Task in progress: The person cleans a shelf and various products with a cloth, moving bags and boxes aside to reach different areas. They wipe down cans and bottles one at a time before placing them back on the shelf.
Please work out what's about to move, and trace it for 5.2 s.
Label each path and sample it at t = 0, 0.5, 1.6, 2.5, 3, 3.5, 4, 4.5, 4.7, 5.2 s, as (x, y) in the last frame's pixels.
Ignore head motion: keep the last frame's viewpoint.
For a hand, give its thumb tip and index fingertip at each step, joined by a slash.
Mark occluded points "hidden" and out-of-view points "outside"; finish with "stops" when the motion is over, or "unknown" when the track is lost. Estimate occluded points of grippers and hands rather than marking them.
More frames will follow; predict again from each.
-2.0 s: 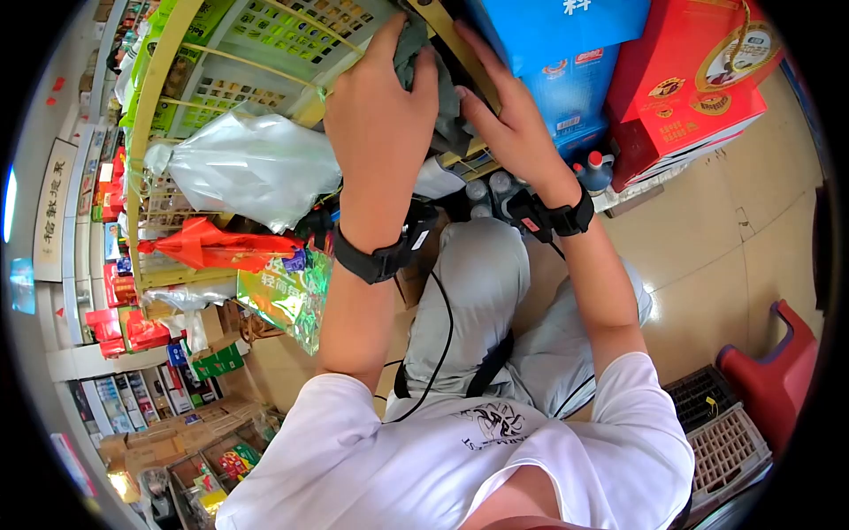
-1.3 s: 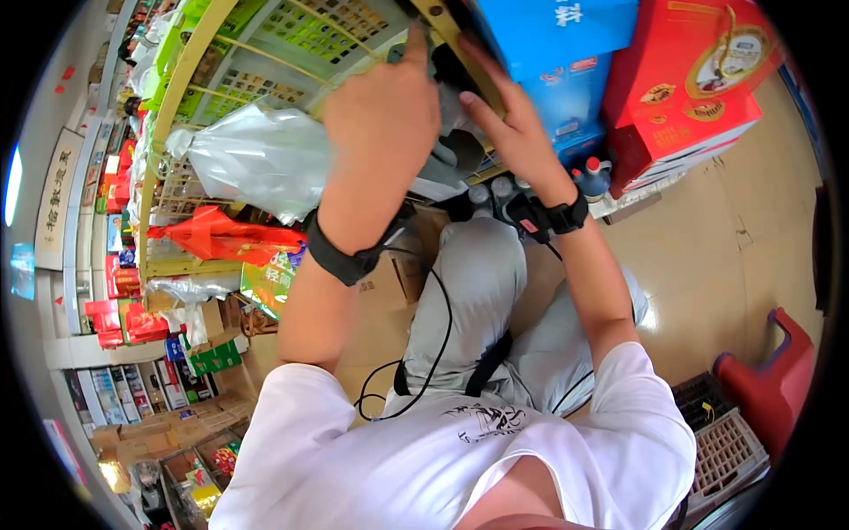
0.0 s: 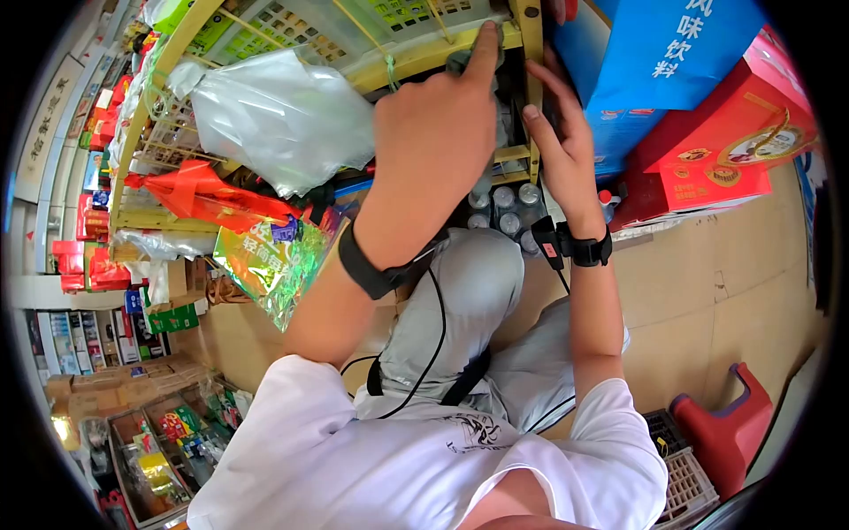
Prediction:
gray-green cleaning cloth: (467, 64) (512, 79) (509, 110) (458, 74) (455, 46) (430, 53) (446, 32) (437, 68) (446, 52) (453, 41)
left hand: (483, 88)/(490, 24) (497, 77)/(503, 20) (522, 120)/(511, 72) (427, 98)/(422, 45) (432, 98)/(424, 73) (395, 109)/(396, 89) (424, 104)/(425, 78) (407, 118)/(408, 88) (410, 108)/(411, 78) (428, 99)/(435, 59)
right hand: (526, 106)/(528, 61) (529, 111)/(532, 61) (535, 121)/(537, 93) (503, 62)/(506, 45) (475, 69)/(481, 57) (467, 64)/(459, 53) (477, 62)/(473, 50) stops

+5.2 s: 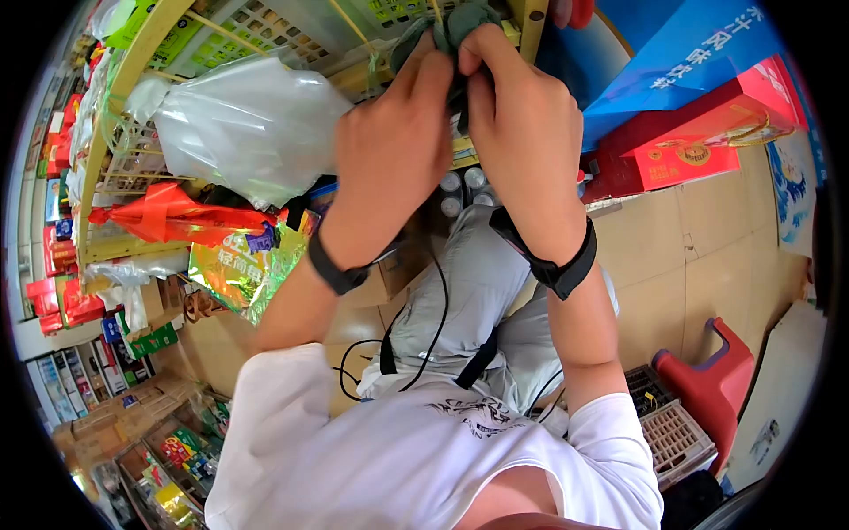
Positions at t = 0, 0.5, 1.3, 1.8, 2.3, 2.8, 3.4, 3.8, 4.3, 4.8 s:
gray-green cleaning cloth: (454, 42) (448, 74) (451, 56) (456, 55) (457, 62) (454, 66) (426, 95) (397, 89) (386, 99) (383, 102)
left hand: (422, 102)/(431, 61) (402, 120)/(407, 97) (431, 102)/(428, 75) (455, 71)/(429, 56) (447, 71)/(423, 56) (441, 80)/(420, 65) (399, 135)/(375, 133) (379, 126)/(359, 115) (353, 136)/(351, 114) (354, 146)/(351, 123)
right hand: (483, 68)/(480, 61) (490, 65)/(482, 51) (485, 62)/(479, 50) (485, 42)/(486, 30) (491, 33)/(491, 24) (488, 31)/(488, 23) (489, 53)/(485, 44) (434, 106)/(420, 95) (428, 96)/(411, 82) (433, 91)/(416, 75)

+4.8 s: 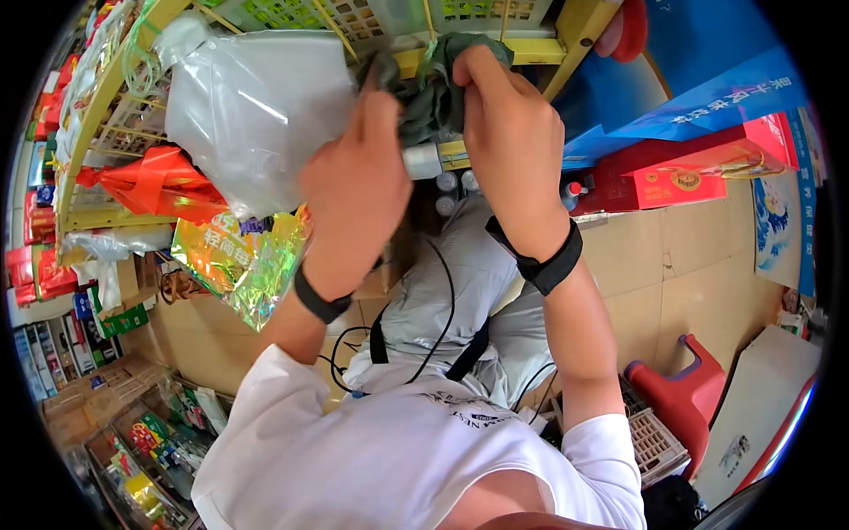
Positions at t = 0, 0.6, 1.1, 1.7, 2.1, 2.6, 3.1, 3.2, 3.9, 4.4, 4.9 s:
gray-green cleaning cloth: (430, 93) (419, 100) (437, 88) (424, 91) (429, 86) (444, 69) (444, 68) (441, 74) (422, 102) (316, 227) (270, 161)
bundle of clear plastic bags: (257, 113) (251, 107) (275, 113) (263, 104) (259, 112) (271, 106) stops
left hand: (388, 132)/(393, 108) (377, 118)/(377, 91) (401, 112)/(401, 90) (395, 103)/(395, 80) (389, 107)/(392, 76) (418, 103)/(419, 27) (413, 104)/(415, 26) (411, 107)/(413, 30) (366, 119)/(386, 65) (278, 226)/(273, 156) (259, 147)/(235, 128)
right hand: (481, 92)/(471, 73) (474, 88)/(466, 70) (472, 82)/(463, 74) (470, 85)/(463, 73) (475, 87)/(465, 69) (460, 97)/(452, 88) (468, 77)/(458, 73) (470, 79)/(460, 74) (466, 105)/(456, 100) (380, 214)/(379, 156) (276, 113)/(346, 96)

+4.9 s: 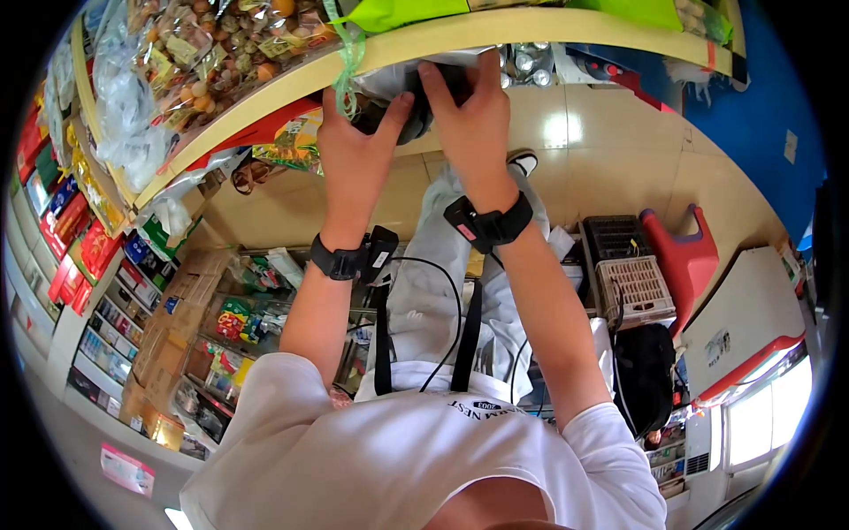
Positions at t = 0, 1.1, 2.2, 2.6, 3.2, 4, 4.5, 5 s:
gray-green cleaning cloth: (414, 103) (454, 119) (469, 53) (475, 56) (485, 57) (477, 55) (481, 55) (475, 52)
bundle of clear plastic bags: (391, 77) (359, 100) (389, 95) (381, 91) (390, 91) stops
left hand: (405, 96)/(356, 71) (457, 161)/(463, 129) (486, 86)/(467, 33) (463, 98)/(451, 40) (480, 89)/(471, 35) (478, 86)/(450, 30) (473, 83)/(455, 27) (463, 86)/(451, 31)
right hand: (414, 71)/(459, 45) (405, 96)/(375, 71) (494, 54)/(486, 38) (501, 44)/(499, 30) (511, 54)/(513, 36) (501, 49)/(503, 36) (497, 40)/(496, 26) (499, 41)/(490, 34)

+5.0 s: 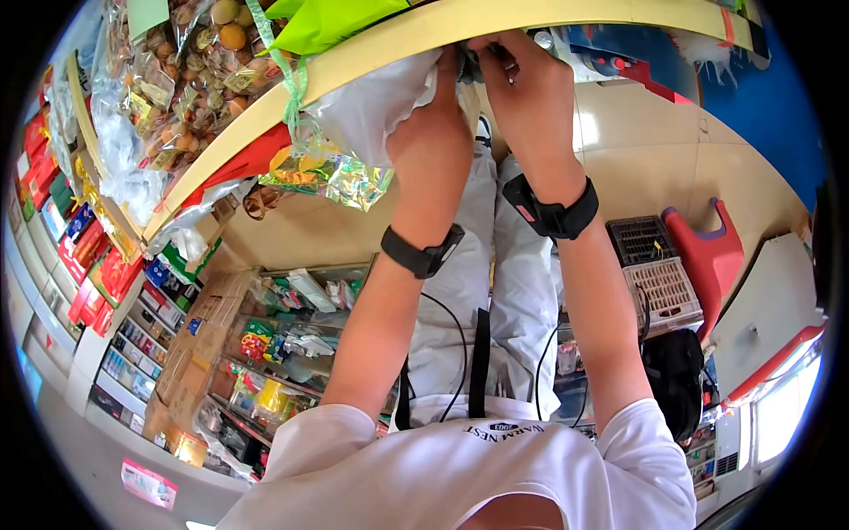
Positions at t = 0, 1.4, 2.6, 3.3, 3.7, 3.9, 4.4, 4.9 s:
gray-green cleaning cloth: (467, 61) (488, 78) (469, 59) (509, 54) (488, 49) (484, 46) (533, 142) (552, 145)
bundle of clear plastic bags: (371, 109) (394, 92) stops
left hand: (460, 99)/(440, 40) (485, 125)/(465, 68) (481, 161)/(492, 136) (474, 188)/(490, 179) (466, 184)/(482, 176) (471, 184)/(484, 176) (531, 181)/(541, 133) (559, 156)/(560, 120)
right hand: (490, 46)/(479, 39) (517, 104)/(505, 91) (478, 75)/(485, 41) (503, 64)/(518, 31) (503, 70)/(504, 46) (506, 70)/(497, 37) (542, 149)/(525, 140) (571, 133)/(558, 146)

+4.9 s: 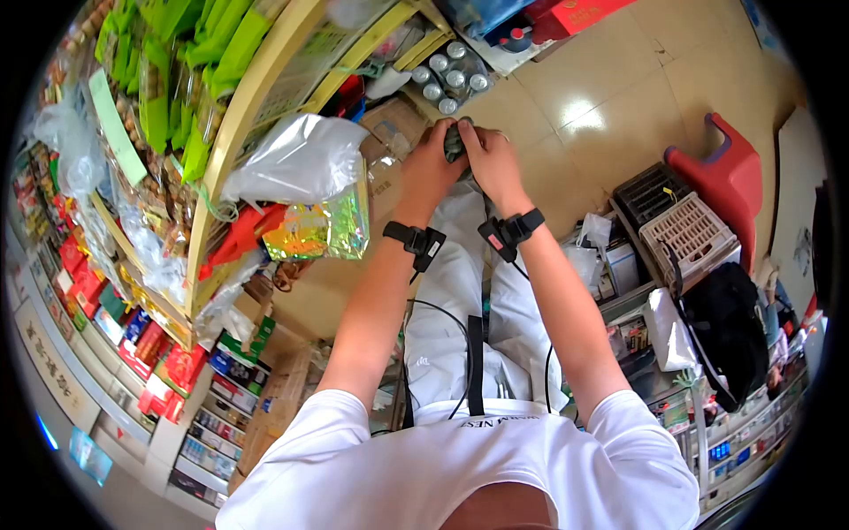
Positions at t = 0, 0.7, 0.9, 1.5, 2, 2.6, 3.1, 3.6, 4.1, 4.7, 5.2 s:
gray-green cleaning cloth: (455, 142) (419, 93) (412, 75) (439, 41) (413, 49) (433, 50) (418, 48) (430, 41) (424, 51) (425, 50) (439, 42)
left hand: (467, 148)/(452, 117) (428, 101)/(423, 82) (415, 78)/(409, 60) (438, 44)/(438, 29) (406, 65)/(417, 51) (435, 44)/(436, 28) (414, 54)/(411, 37) (419, 51)/(423, 32) (413, 56)/(420, 38) (412, 56)/(423, 37) (421, 49)/(433, 32)
right hand: (459, 123)/(466, 139) (492, 120)/(480, 118) (492, 115)/(480, 114) (463, 59)/(463, 45) (441, 34)/(445, 29) (440, 37)/(441, 36) (447, 41)/(446, 24) (443, 42)/(440, 24) (447, 42)/(444, 26) stops

